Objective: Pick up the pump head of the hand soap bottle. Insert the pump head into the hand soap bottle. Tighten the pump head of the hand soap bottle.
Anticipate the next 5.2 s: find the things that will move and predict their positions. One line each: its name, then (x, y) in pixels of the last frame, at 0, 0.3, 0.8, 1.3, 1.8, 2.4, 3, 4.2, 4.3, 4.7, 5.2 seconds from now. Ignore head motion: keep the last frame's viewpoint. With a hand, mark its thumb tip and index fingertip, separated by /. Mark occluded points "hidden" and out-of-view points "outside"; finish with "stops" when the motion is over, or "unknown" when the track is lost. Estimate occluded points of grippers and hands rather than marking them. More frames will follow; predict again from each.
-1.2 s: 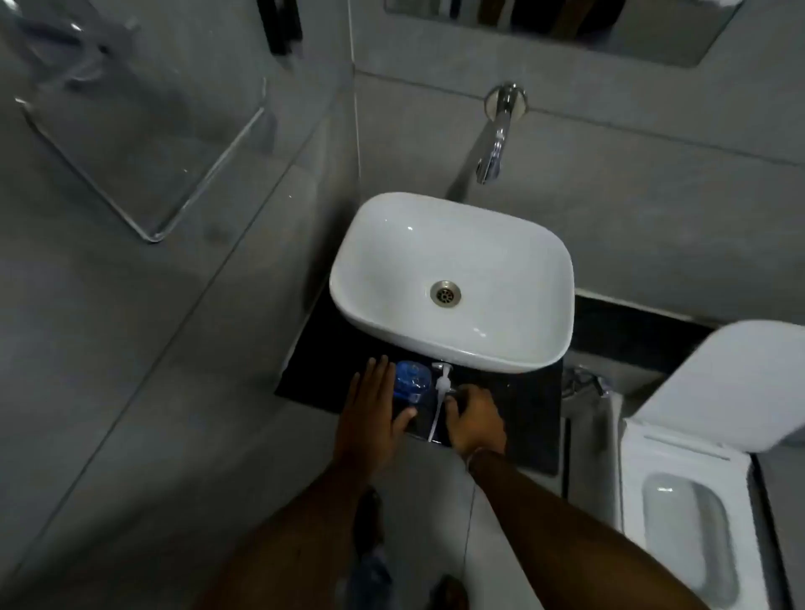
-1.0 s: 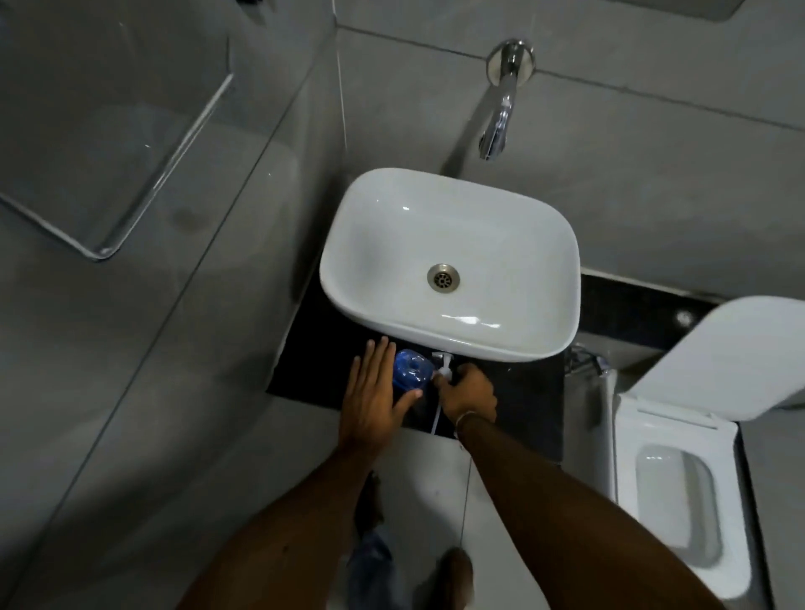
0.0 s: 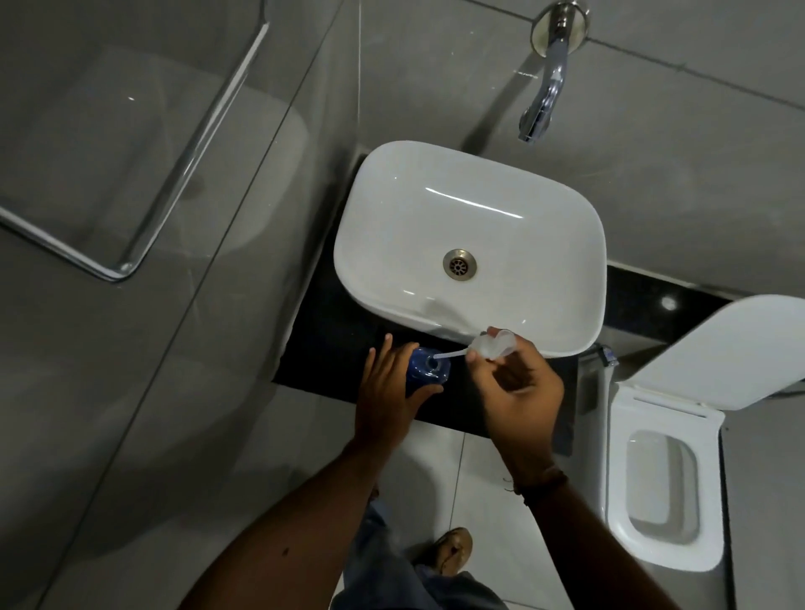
white pump head with dip tube: (488, 346) (473, 344) (436, 365) (436, 358) (435, 364) (435, 365) (434, 362) (435, 365) (435, 364) (436, 366) (396, 351)
blue hand soap bottle: (426, 369) (427, 369) (422, 370) (425, 369) (424, 368) (420, 369) (421, 367) (423, 369) (423, 370) (424, 371) (386, 359)
left hand: (442, 383)/(412, 346) (441, 384)/(412, 345) (436, 383)/(411, 350) (425, 373)/(408, 350) (430, 376)/(409, 348) (432, 381)/(408, 350) (428, 373)/(408, 351) (430, 374)/(408, 348) (431, 376)/(408, 350) (436, 383)/(411, 349) (399, 370)/(376, 333)
right hand: (475, 355)/(483, 340) (463, 355)/(466, 344) (429, 372)/(432, 354) (408, 396)/(431, 358) (423, 387)/(435, 346) (418, 372)/(432, 364) (410, 375)/(431, 362) (424, 377)/(434, 350) (427, 378)/(432, 352) (437, 399)/(452, 345) (407, 374)/(409, 342)

